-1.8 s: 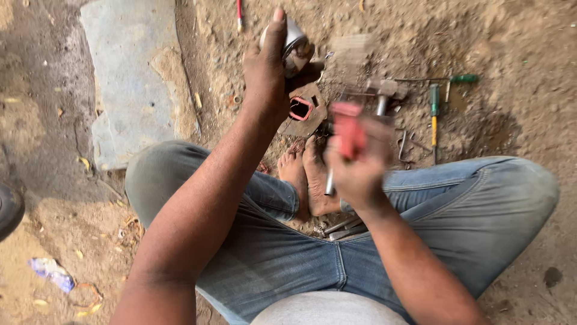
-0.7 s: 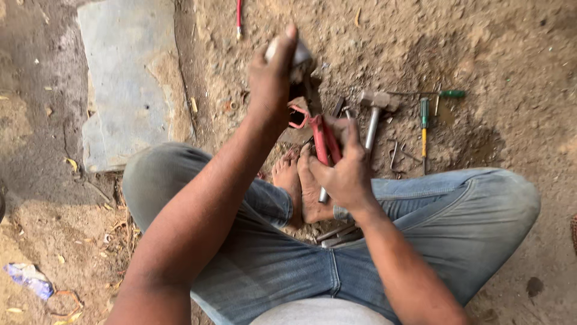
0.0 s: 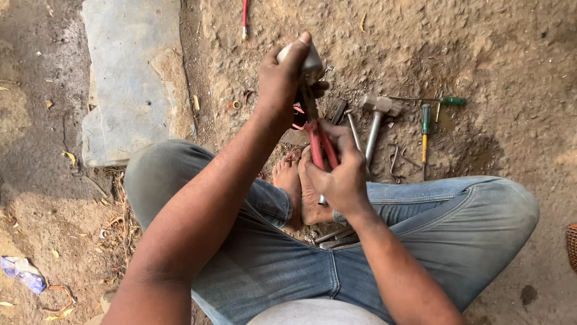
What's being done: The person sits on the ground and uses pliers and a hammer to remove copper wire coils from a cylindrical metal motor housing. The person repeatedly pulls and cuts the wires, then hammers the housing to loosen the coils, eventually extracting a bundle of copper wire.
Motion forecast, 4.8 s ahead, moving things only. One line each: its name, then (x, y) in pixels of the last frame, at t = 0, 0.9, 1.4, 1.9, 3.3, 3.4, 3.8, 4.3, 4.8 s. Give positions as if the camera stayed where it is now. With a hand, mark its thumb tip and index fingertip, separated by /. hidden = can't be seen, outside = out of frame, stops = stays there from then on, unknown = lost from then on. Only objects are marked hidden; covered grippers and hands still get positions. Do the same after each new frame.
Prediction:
red-handled pliers: (313, 122) (323, 126) (303, 135) (302, 135) (299, 131) (301, 134) (315, 149) (329, 143) (342, 137)
cylindrical metal motor housing: (302, 61) (291, 56) (304, 58) (317, 67) (319, 96) (318, 96) (301, 79) (349, 150) (349, 129)
tangled copper wire bundle: hidden hidden hidden hidden (325, 68) (326, 70) (307, 56) (361, 121) (481, 118)
left hand: (300, 35)/(300, 49) (269, 31)/(303, 46) (282, 38)/(318, 52) (305, 58)/(316, 46) (321, 65)/(327, 85) (316, 65)/(320, 84) (297, 52)/(306, 66) (351, 174)/(364, 109) (354, 165)/(375, 87)
right hand: (312, 158)/(327, 124) (321, 166)/(333, 136) (328, 182)/(308, 134) (314, 189)/(308, 177) (306, 167)/(303, 156) (307, 168)/(301, 158) (327, 172)/(333, 170) (364, 119)/(356, 115) (480, 120)/(475, 108)

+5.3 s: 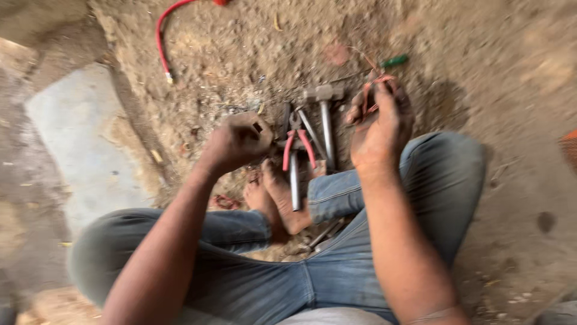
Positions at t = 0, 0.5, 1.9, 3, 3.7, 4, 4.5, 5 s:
cylindrical metal motor housing: (250, 123) (236, 108) hidden hidden hidden hidden hidden hidden
tangled copper wire bundle: (377, 88) (370, 91) hidden (280, 118) (270, 111) (266, 109) (286, 136) (259, 130)
left hand: (266, 158)/(258, 146) (228, 106)/(224, 101) (224, 84)/(227, 83) (263, 124)/(256, 113) (252, 109)/(249, 115) (254, 112)/(249, 112) (277, 131)/(279, 122) (280, 128)/(265, 103)
right hand: (382, 84)/(381, 77) (370, 90)/(364, 80) (262, 148)/(261, 148) (255, 171)/(258, 168) (276, 157)/(274, 150) (268, 144)/(277, 140) (289, 119)/(289, 112) (288, 129)/(280, 127)

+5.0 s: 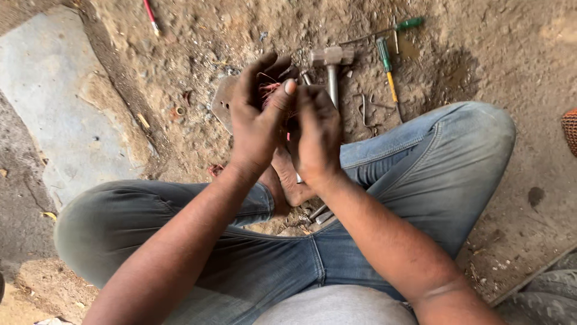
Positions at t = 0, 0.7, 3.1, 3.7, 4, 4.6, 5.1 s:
tangled copper wire bundle: (273, 90) hidden (323, 111) (308, 113) (306, 114) (288, 106) (267, 112)
small dark copper wire clump: (253, 144) (253, 144) (253, 144) (253, 144) (253, 144) (230, 146) hidden
left hand: (298, 89)/(279, 59) (278, 67)/(266, 95) unknown
right hand: (306, 90)/(296, 88) (315, 95)/(275, 106) (328, 52)/(326, 88) (307, 65)/(305, 88) (300, 69)/(299, 87) (293, 96)/(287, 76) (268, 104)/(270, 92)

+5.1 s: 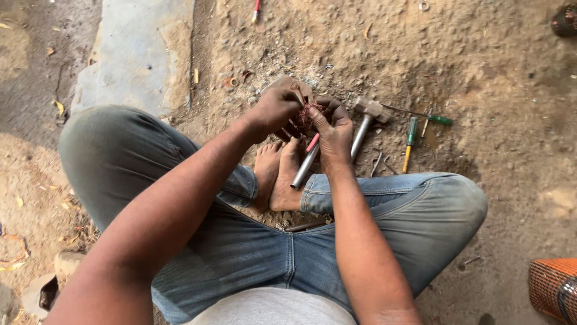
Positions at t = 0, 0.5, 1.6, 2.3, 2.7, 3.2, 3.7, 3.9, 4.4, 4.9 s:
tangled copper wire bundle: (307, 116) (311, 108) hidden (282, 120) (293, 123) (312, 116) (323, 112) (309, 109) (312, 112) (308, 102)
small oval copper wire coil: hidden hidden (224, 143) (224, 143) (237, 127) (252, 109) (266, 93) (292, 80) hidden hidden
left hand: (300, 110)/(302, 113) (305, 111)/(303, 103) (239, 55)/(246, 48) (286, 105)/(286, 103) (302, 102)/(298, 72) (238, 158)/(232, 133) (275, 103)/(275, 92) (292, 90)/(300, 68) (331, 119)/(293, 80) (324, 94)/(310, 86)
right hand: (311, 109)/(317, 102) (353, 100)/(356, 99) (273, 121)/(269, 119) (297, 104)/(301, 99) (305, 96)/(300, 98) (330, 94)/(315, 100) (345, 92)/(323, 93) (331, 90)/(312, 93) (323, 104)/(318, 101) (332, 94)/(326, 100)

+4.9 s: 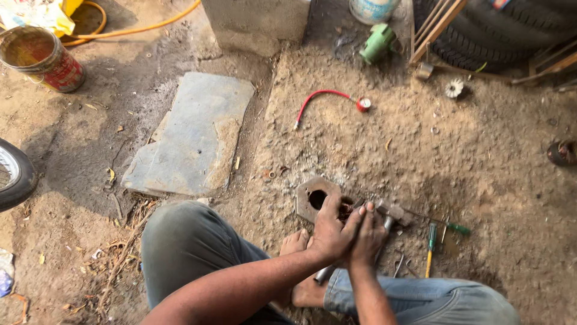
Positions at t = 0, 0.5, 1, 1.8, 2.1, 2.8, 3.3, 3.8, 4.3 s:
tangled copper wire bundle: (346, 211) (351, 214) (356, 217) (371, 226) (363, 227) (351, 222) (357, 216) (361, 204) (329, 172)
left hand: (363, 210)/(350, 199) (369, 209)/(357, 214) (372, 217)/(355, 216) (377, 241)/(386, 213) (372, 236)/(371, 225) (369, 195)/(361, 184) (357, 188)/(360, 195) (353, 173)/(353, 187) (316, 138)/(323, 148)
right hand: (367, 207)/(360, 208) (377, 215)/(359, 214) (379, 214)/(365, 215) (401, 224)/(389, 203) (384, 223)/(364, 209) (368, 213)/(344, 202) (380, 211)/(351, 203) (358, 218)/(345, 210) (352, 221)/(345, 224)

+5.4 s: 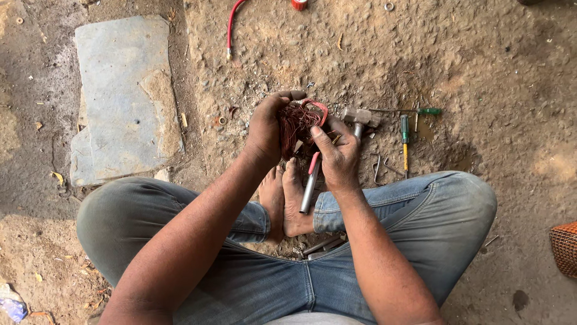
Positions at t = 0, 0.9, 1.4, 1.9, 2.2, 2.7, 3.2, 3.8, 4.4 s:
tangled copper wire bundle: (300, 123) (268, 98) (264, 92) (324, 137) (297, 127) (332, 135) (347, 136) (327, 148) (321, 136)
left hand: (281, 98)/(300, 94) (251, 61)/(253, 65) (231, 56)/(241, 63) (323, 103)/(320, 104) (273, 88)/(287, 94) (330, 127)/(323, 108) (332, 155)/(341, 121) (335, 142)/(332, 113) (310, 110)/(310, 100)
right hand: (316, 129)/(313, 116) (323, 125)/(315, 135) (274, 160)/(268, 155) (356, 121)/(345, 124) (299, 140)/(304, 116) (354, 127)/(333, 114) (369, 119)/(348, 115) (341, 122)/(331, 138) (355, 114)/(320, 112)

